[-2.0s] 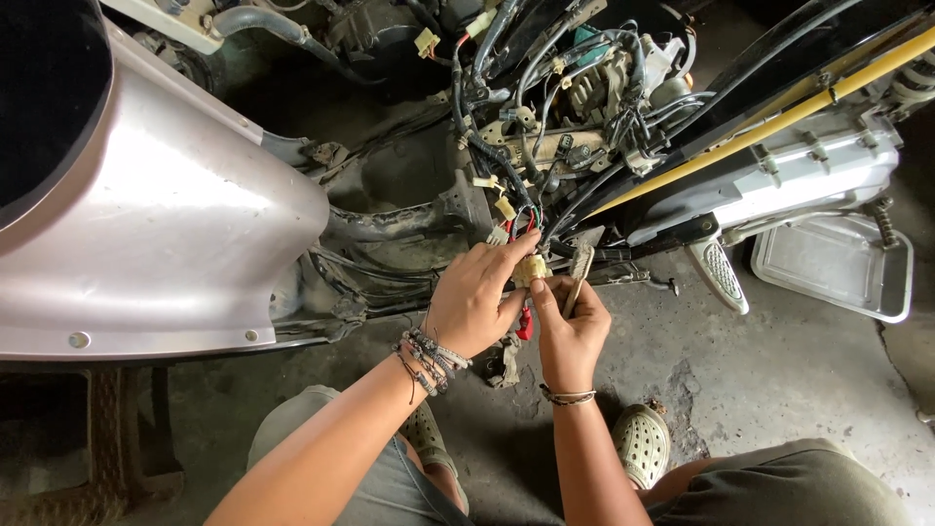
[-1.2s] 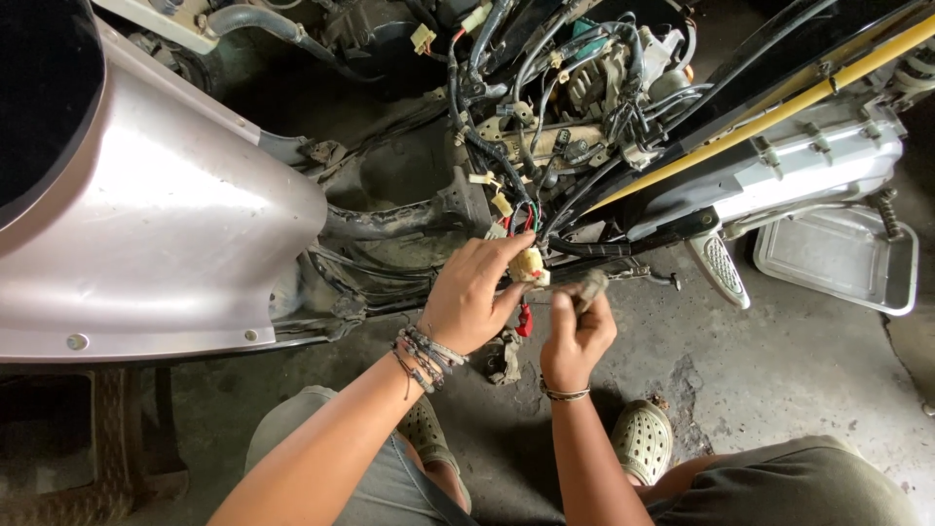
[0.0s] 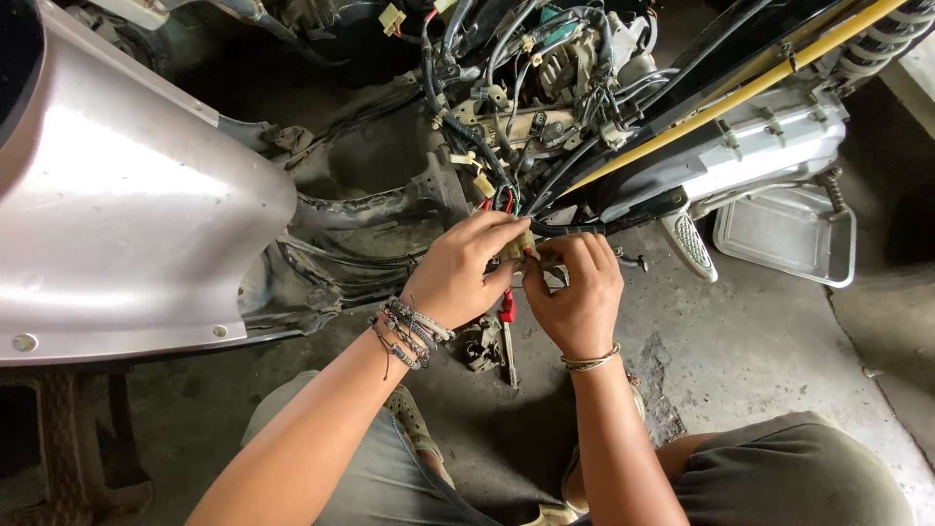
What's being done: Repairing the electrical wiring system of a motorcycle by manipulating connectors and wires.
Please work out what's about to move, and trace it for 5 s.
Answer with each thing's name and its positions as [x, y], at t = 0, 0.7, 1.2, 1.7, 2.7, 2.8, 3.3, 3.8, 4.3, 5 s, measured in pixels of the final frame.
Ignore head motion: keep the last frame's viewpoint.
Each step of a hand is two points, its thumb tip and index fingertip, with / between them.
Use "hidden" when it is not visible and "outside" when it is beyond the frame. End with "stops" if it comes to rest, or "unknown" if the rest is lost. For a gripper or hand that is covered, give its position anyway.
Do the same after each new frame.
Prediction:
cream plastic wiring connector (fuse holder): [523, 244] [532, 248] [532, 249] [534, 223] [531, 217] [529, 217] [521, 213] [470, 225] stops
left hand: [509, 261]/[528, 223] [520, 264]/[536, 231] [522, 264]/[540, 230] [527, 212]/[539, 189] [522, 194]/[532, 202] [521, 193]/[531, 202] [514, 185]/[538, 196] [471, 198]/[493, 217] [475, 231]/[496, 226] [471, 244]/[483, 212]
right hand: [535, 252]/[541, 250] [547, 257]/[548, 252] [550, 252]/[551, 256] [557, 218]/[561, 219] [537, 204]/[555, 210] [536, 205]/[552, 211] [541, 203]/[550, 207] [495, 232]/[493, 224] [492, 236]/[491, 228] [490, 238]/[492, 236]

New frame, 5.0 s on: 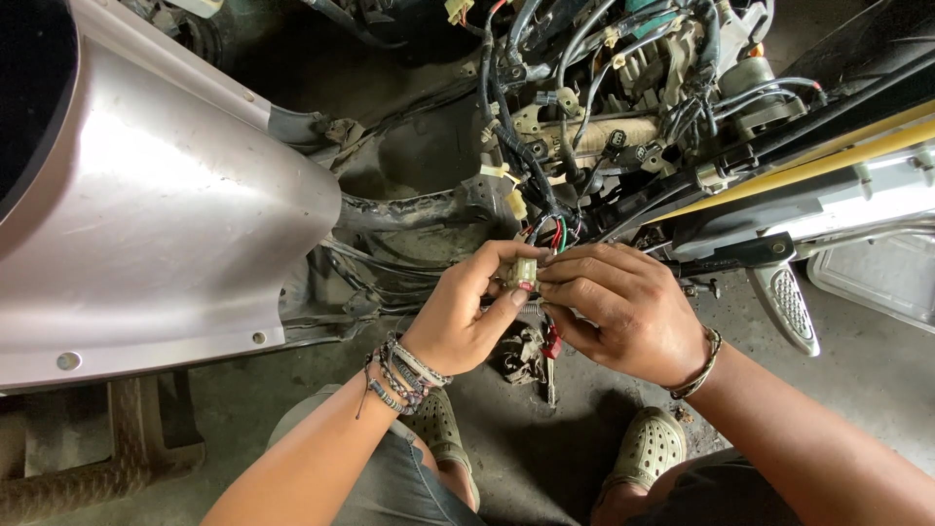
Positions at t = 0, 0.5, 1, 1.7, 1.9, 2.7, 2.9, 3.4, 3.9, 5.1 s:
cream plastic wiring connector (fuse holder): [523, 273] [519, 271] [513, 282] [488, 283] [486, 276] [510, 277] [519, 277] [551, 271] [601, 271] [579, 273]
left hand: [522, 295]/[539, 255] [516, 286]/[537, 251] [505, 288]/[534, 244] [472, 293]/[471, 288] [472, 293]/[466, 279] [491, 295]/[495, 260] [502, 296]/[504, 258] [547, 297]/[545, 238] [592, 290]/[618, 245] [579, 289]/[575, 246]
right hand: [546, 298]/[549, 295] [545, 298]/[550, 294] [537, 279]/[532, 260] [497, 286]/[497, 258] [496, 281]/[498, 255] [510, 298]/[512, 257] [517, 299]/[519, 258] [566, 288]/[551, 236] [608, 269]/[595, 249] [589, 282]/[588, 259]

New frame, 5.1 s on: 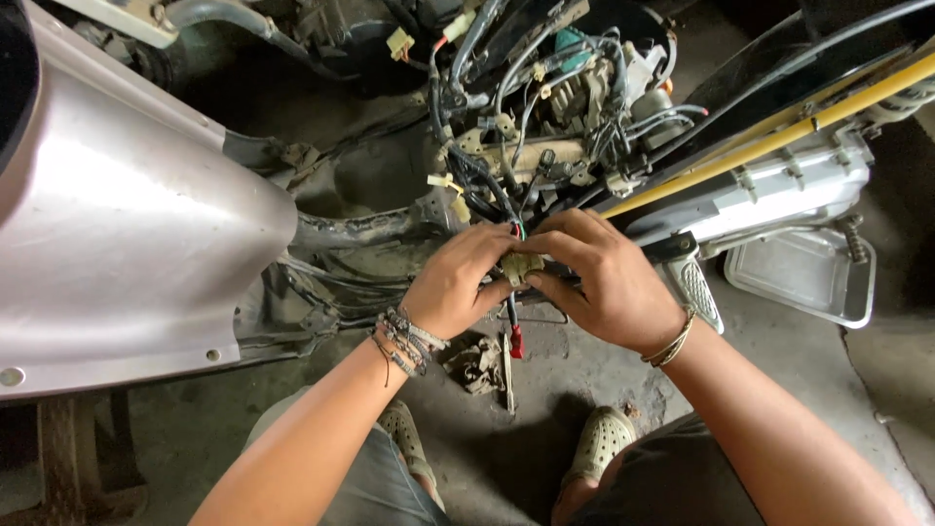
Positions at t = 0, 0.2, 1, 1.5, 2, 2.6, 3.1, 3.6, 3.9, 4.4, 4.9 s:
cream plastic wiring connector (fuse holder): [520, 266] [524, 273] [508, 241] [500, 242] [514, 253] [511, 255] [510, 254] [516, 262] [512, 260] [504, 251] [508, 259]
left hand: [524, 282]/[518, 243] [526, 284]/[522, 248] [506, 258]/[513, 221] [494, 258]/[508, 214] [499, 263]/[516, 225] [500, 265]/[513, 230] [507, 264]/[514, 232] [511, 270]/[516, 240] [507, 267]/[516, 239] stops
right hand: [528, 271]/[525, 251] [527, 283]/[538, 266] [526, 267]/[529, 256] [522, 261]/[521, 250] [524, 256]/[525, 232] [541, 254]/[521, 228] [532, 263]/[513, 221] [523, 268]/[512, 228] [528, 258]/[514, 228] [540, 243]/[517, 223] [532, 237]/[523, 242]

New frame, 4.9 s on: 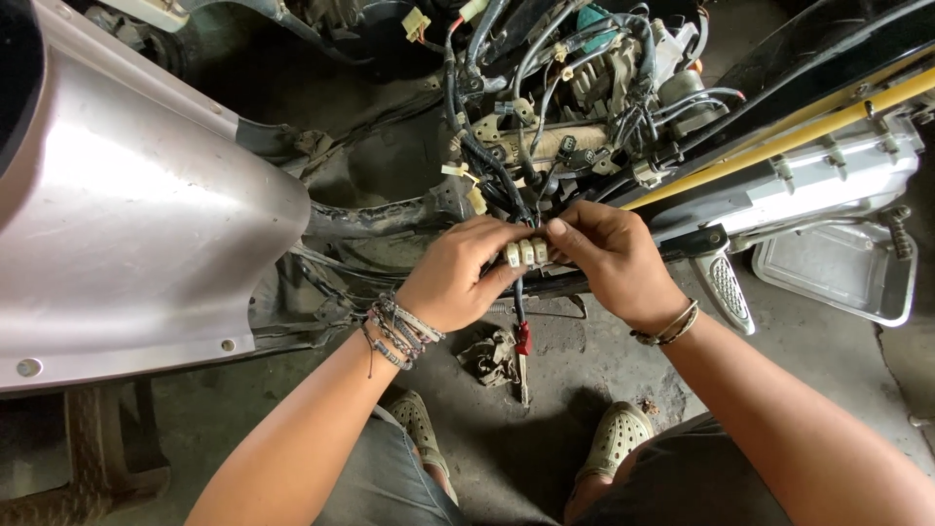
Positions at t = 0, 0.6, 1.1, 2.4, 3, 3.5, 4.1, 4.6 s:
left hand: [522, 261]/[531, 232] [528, 271]/[531, 251] [531, 265]/[536, 237] [527, 263]/[523, 248] [525, 264]/[527, 243] [532, 298]/[516, 253] [508, 260]/[524, 252] [502, 248]/[515, 261]
right hand: [551, 230]/[542, 236] [534, 284]/[533, 253] [530, 276]/[541, 248] [540, 269]/[532, 228] [536, 277]/[534, 229] [523, 283]/[519, 239] [523, 274]/[519, 237] [529, 268]/[515, 242]

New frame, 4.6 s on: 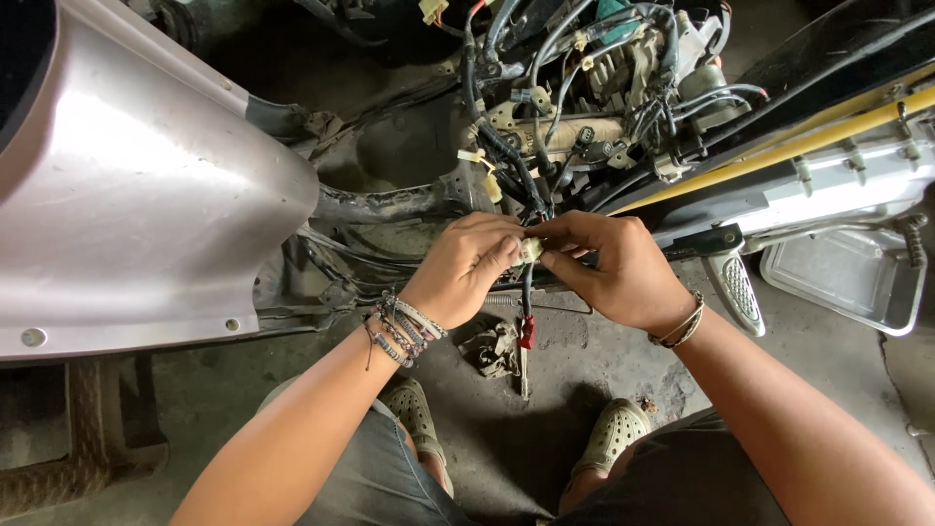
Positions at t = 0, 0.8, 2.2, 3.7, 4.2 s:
cream plastic wiring connector (fuse holder): [527, 250] [506, 288] [511, 291] hidden hidden
left hand: [517, 239]/[529, 253] [504, 285]/[491, 297] [498, 279]/[496, 295] outside outside
right hand: [543, 261]/[530, 233] [541, 263]/[528, 257] [523, 285]/[522, 302] outside [275, 460]/[278, 454]

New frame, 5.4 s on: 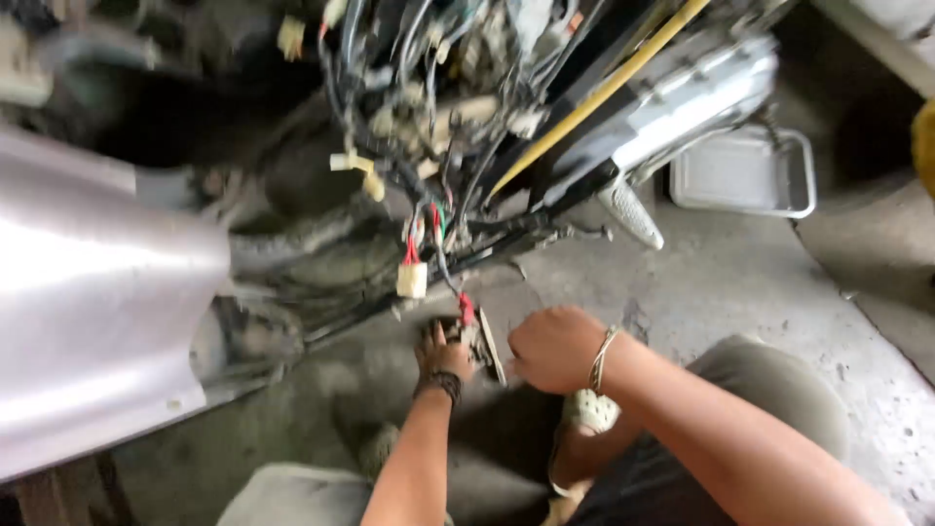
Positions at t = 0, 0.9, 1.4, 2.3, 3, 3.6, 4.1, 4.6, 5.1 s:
dirty grey-brown rag: [459, 343] [473, 349] [492, 362] [493, 371] [491, 365] [478, 362] [482, 334] [537, 321] [508, 343]
left hand: [471, 346]/[460, 339] [448, 351]/[456, 341] [420, 348]/[420, 347] [457, 371]/[461, 353] [445, 352]/[452, 345] [431, 340]/[430, 336] [411, 345]/[447, 322] [401, 338]/[468, 321] [437, 340]/[502, 343]
right hand: [520, 355]/[541, 357] [488, 360]/[490, 350] [499, 331]/[502, 326] [496, 332]/[491, 320] [531, 325]/[519, 320] [514, 341]/[508, 335] [490, 347]/[491, 333] [534, 300]/[532, 312] [528, 320]/[517, 325]

